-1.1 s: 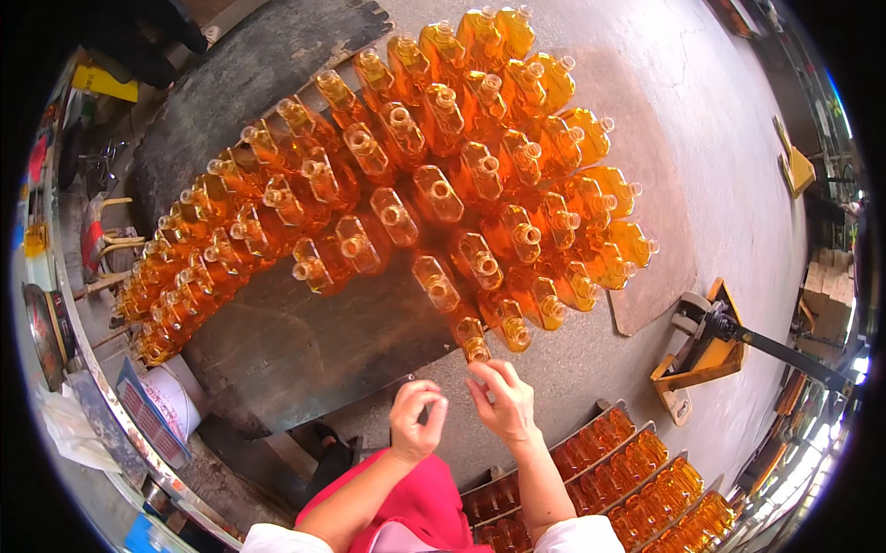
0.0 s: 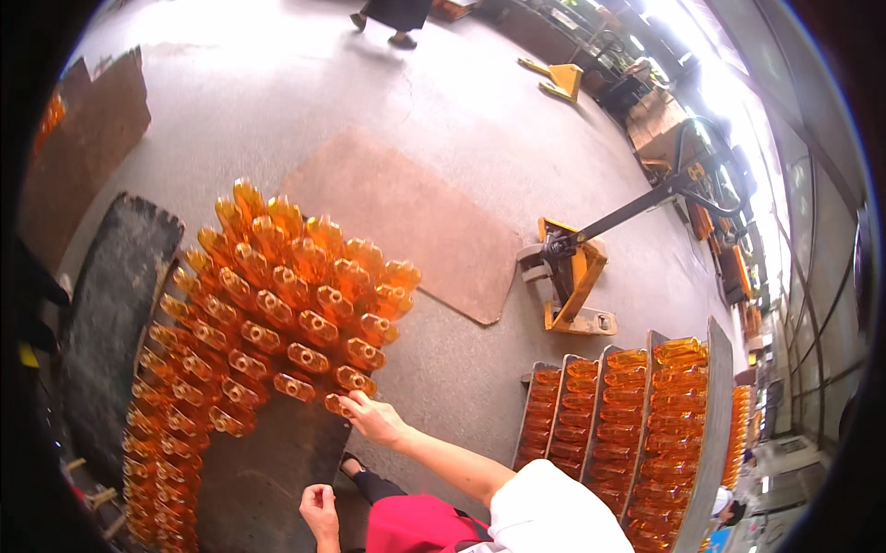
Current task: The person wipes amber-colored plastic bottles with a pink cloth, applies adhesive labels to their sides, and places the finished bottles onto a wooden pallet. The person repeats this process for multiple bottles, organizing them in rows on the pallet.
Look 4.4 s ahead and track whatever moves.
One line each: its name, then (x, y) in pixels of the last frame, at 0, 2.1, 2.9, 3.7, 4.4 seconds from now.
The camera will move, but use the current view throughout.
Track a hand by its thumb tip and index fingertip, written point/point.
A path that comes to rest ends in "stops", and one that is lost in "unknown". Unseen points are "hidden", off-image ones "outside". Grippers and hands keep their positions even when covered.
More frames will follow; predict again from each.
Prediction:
right hand: (352, 421)/(342, 399) outside outside outside outside

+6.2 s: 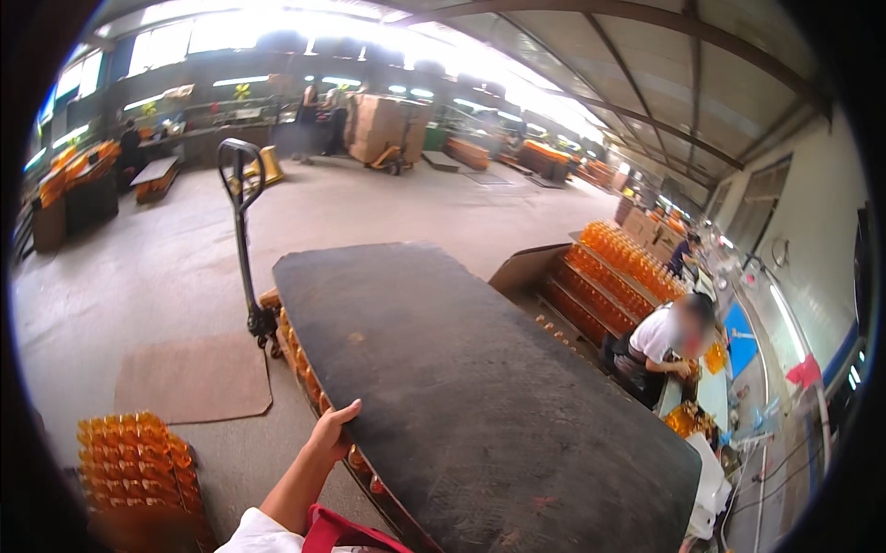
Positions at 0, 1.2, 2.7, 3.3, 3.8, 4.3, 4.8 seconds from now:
large dark divider board: (471, 401) (263, 367) (174, 426) (180, 391) (198, 381) (224, 382) (259, 389)
left hand: (358, 401)/(368, 401) (110, 409)/(114, 406) (119, 364)/(119, 368) (137, 365)/(139, 371) (122, 363)/(123, 360) (162, 347)/(162, 348) (199, 352)/(200, 353)
right hand: (675, 526)/(677, 541) (465, 308)/(486, 322) (269, 344)/(276, 340) (188, 341)/(189, 333) (183, 356)/(185, 356) (240, 336)/(240, 337) (277, 331)/(278, 334)

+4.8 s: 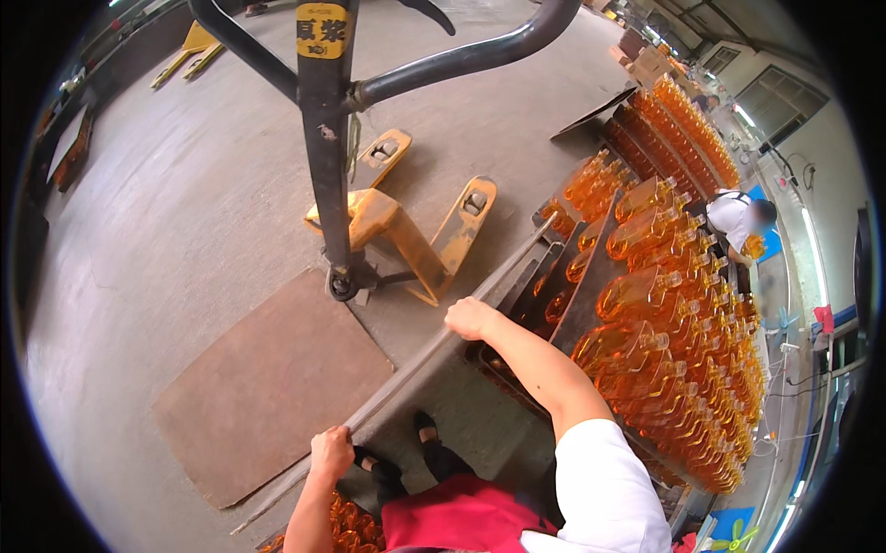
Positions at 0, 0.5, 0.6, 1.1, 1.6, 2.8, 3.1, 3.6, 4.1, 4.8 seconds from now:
large dark divider board: (401, 380) (464, 330) (476, 321) (497, 311) (504, 318) hidden hidden hidden hidden hidden
left hand: (349, 438)/(348, 438) (443, 376)/(443, 374) (448, 379)/(448, 376) (455, 385)/(451, 383) (447, 387)/(443, 382) (587, 471)/(587, 462) (616, 505)/(616, 499) outside outside outside
right hand: (463, 325)/(463, 326) (458, 311)/(460, 311) (439, 349)/(440, 346) (512, 456)/(514, 450) (516, 479)/(519, 474) outside outside outside outside outside

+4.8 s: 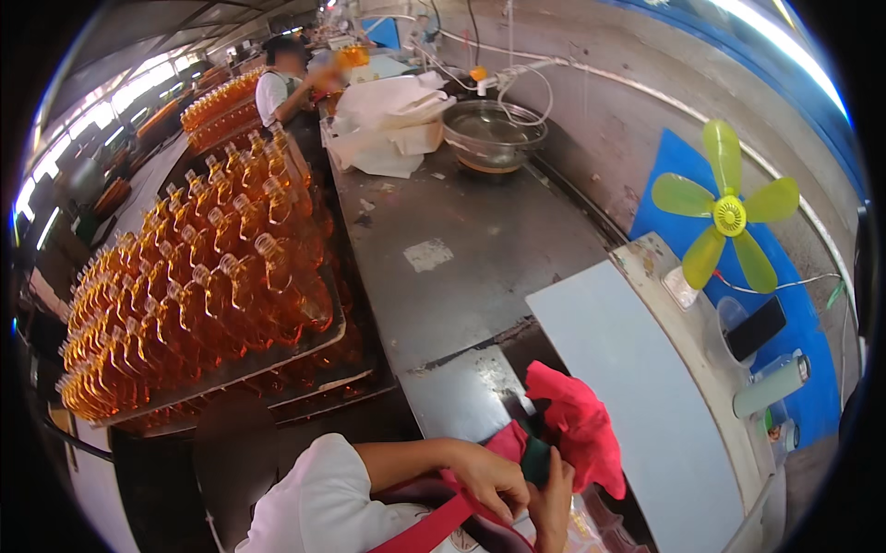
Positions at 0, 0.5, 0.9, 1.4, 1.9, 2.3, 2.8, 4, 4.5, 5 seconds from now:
amber bottle: (295, 288) (357, 360) (423, 424) (510, 490) (526, 457) (493, 428) (522, 447) (531, 462) stops
green scraper card: (536, 460) (534, 496) outside (508, 551) (514, 521) outside outside hidden (503, 518) (502, 515)
gold-lettered adhesive label: outside outside outside outside outside outside outside (532, 466) stops
left hand: (506, 520)/(506, 516) (295, 254)/(281, 227) (371, 408)/(377, 403) (587, 477)/(612, 454) (531, 451)/(558, 406) (513, 438)/(543, 400) (533, 446)/(560, 402) (556, 445)/(567, 420) (518, 470)/(559, 449) (510, 477)/(553, 451)
right hand: (527, 485)/(555, 450) (540, 502)/(566, 488) outside (570, 496)/(583, 486) (538, 498)/(562, 489) outside outside (501, 513)/(529, 497) (524, 481)/(578, 474) (525, 481)/(575, 474)

